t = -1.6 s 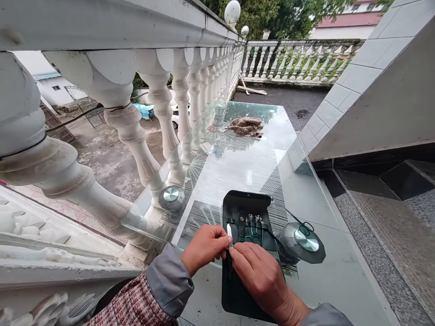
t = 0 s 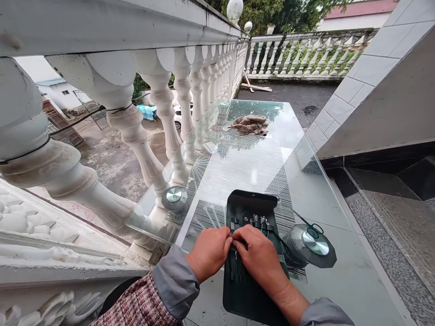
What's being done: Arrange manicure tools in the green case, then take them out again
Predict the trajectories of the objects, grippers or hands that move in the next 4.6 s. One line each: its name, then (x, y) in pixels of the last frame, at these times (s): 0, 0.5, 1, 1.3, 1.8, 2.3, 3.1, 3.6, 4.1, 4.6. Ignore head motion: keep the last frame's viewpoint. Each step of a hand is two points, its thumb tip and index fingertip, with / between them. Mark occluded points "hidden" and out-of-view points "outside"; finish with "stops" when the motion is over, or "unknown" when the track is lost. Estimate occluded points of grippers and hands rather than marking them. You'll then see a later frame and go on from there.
small green-handled scissors: (310, 226) (310, 226) (310, 226) (310, 226) (312, 228) (310, 226) (352, 240) (341, 230) (244, 243) (239, 240)
flat silver-tipped manicure tool: (232, 229) (233, 228) (231, 220) stops
left hand: (229, 238)/(226, 244) (230, 241)/(227, 248) (231, 243)/(228, 251) (232, 241)/(229, 249) (233, 234)/(230, 241) (233, 235)/(231, 240) (235, 233)/(233, 239) (233, 231)/(231, 236) (230, 235)/(226, 235) (228, 238)/(227, 237)
right hand: (238, 238)/(237, 245) (240, 237)/(237, 238) (264, 217)/(265, 210) (316, 221)/(320, 211) (312, 232)/(311, 230) (326, 235)/(329, 231) (356, 248)/(364, 250) (347, 239)/(348, 234) (250, 260)/(242, 255) (244, 257)/(236, 252)

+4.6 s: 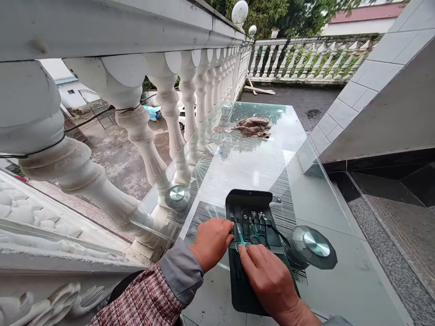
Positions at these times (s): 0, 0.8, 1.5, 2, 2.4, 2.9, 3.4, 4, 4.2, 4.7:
small green-handled scissors: (241, 238) (238, 234) (235, 228) stops
left hand: (230, 237)/(228, 235) (231, 237)/(229, 234) (232, 240)/(230, 233) (233, 242)/(229, 231) (234, 244)/(230, 232) (226, 231)/(227, 226) (226, 230)/(227, 229) (226, 230)/(227, 229) (226, 230)/(227, 229) (226, 231)/(234, 231)
right hand: (246, 254)/(238, 249) (245, 251)/(237, 251) (243, 237)/(237, 234) (261, 235)/(258, 227) (249, 243)/(242, 240) (242, 241)/(241, 248) (239, 244)/(237, 244) (238, 246)/(234, 239) (237, 246)/(232, 236) (246, 244)/(240, 235)

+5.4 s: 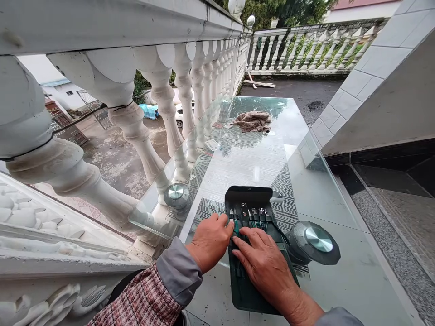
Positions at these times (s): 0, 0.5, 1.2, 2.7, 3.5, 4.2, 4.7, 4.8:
left hand: (226, 231)/(231, 226) (223, 226)/(229, 223) (235, 240)/(231, 236) (238, 239)/(232, 237) (238, 241)/(232, 236) (238, 240)/(234, 233) (243, 231)/(240, 229) (244, 230)/(241, 229)
right hand: (238, 248)/(233, 240) (239, 248)/(234, 240) (271, 228)/(265, 218) (256, 237)/(264, 241) (258, 236)/(263, 240) (288, 224)/(282, 219) (266, 234)/(275, 242) (268, 232)/(276, 241)

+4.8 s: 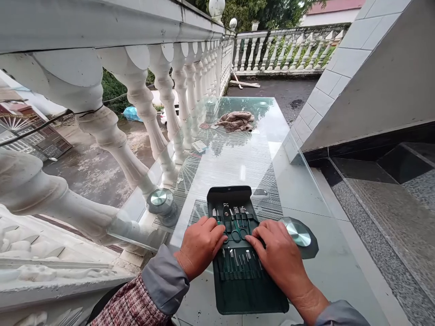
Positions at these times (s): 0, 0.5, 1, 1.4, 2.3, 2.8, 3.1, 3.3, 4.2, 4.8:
dark green manicure case: (241, 245) (241, 245) (240, 256) (243, 244) (231, 228) stops
left hand: (225, 234)/(223, 232) (220, 231)/(218, 235) (224, 245)/(225, 246) (230, 238)/(230, 240) (226, 227)/(225, 229) (222, 227)/(222, 229) (222, 222)/(222, 224) (222, 224)/(222, 227) (221, 229)/(220, 231) (221, 228)/(221, 230)
right hand: (249, 233)/(257, 242) (267, 226)/(266, 224) (270, 249)/(267, 252) (275, 241)/(270, 240) (230, 276)/(232, 251) (259, 272)/(249, 256) (230, 294)/(220, 274) (227, 291)/(219, 270) (236, 303)/(222, 286) (234, 296)/(223, 280)

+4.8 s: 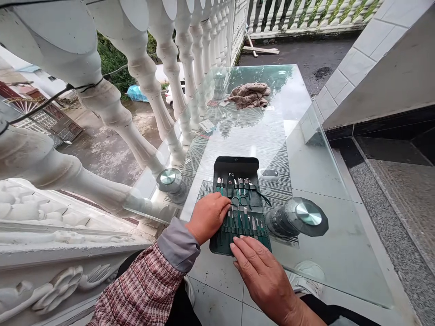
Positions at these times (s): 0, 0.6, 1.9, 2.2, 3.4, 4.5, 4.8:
right hand: (240, 263)/(230, 250) (245, 265)/(236, 254) (250, 266)/(242, 256) (256, 278)/(246, 270) (256, 260)/(249, 252) (257, 243)/(261, 235) (257, 238)/(260, 233)

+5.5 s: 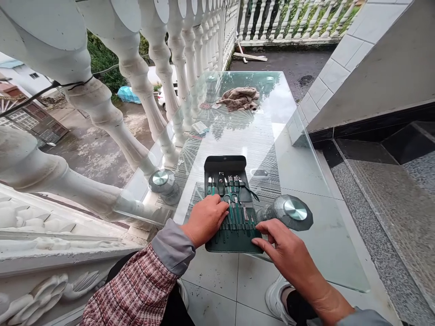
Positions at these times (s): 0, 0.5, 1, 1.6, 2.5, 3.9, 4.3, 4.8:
left hand: (227, 212)/(224, 212) (227, 213)/(225, 212) (232, 216)/(232, 217) (254, 263)/(261, 250) (257, 262)/(260, 249) (253, 265)/(257, 251) stops
right hand: (259, 236)/(259, 233) (265, 244)/(258, 236) (263, 240)/(257, 232) (265, 240)/(257, 231) (245, 210)/(252, 203) (255, 194)/(253, 201) (251, 195)/(251, 199) (251, 193)/(249, 197)

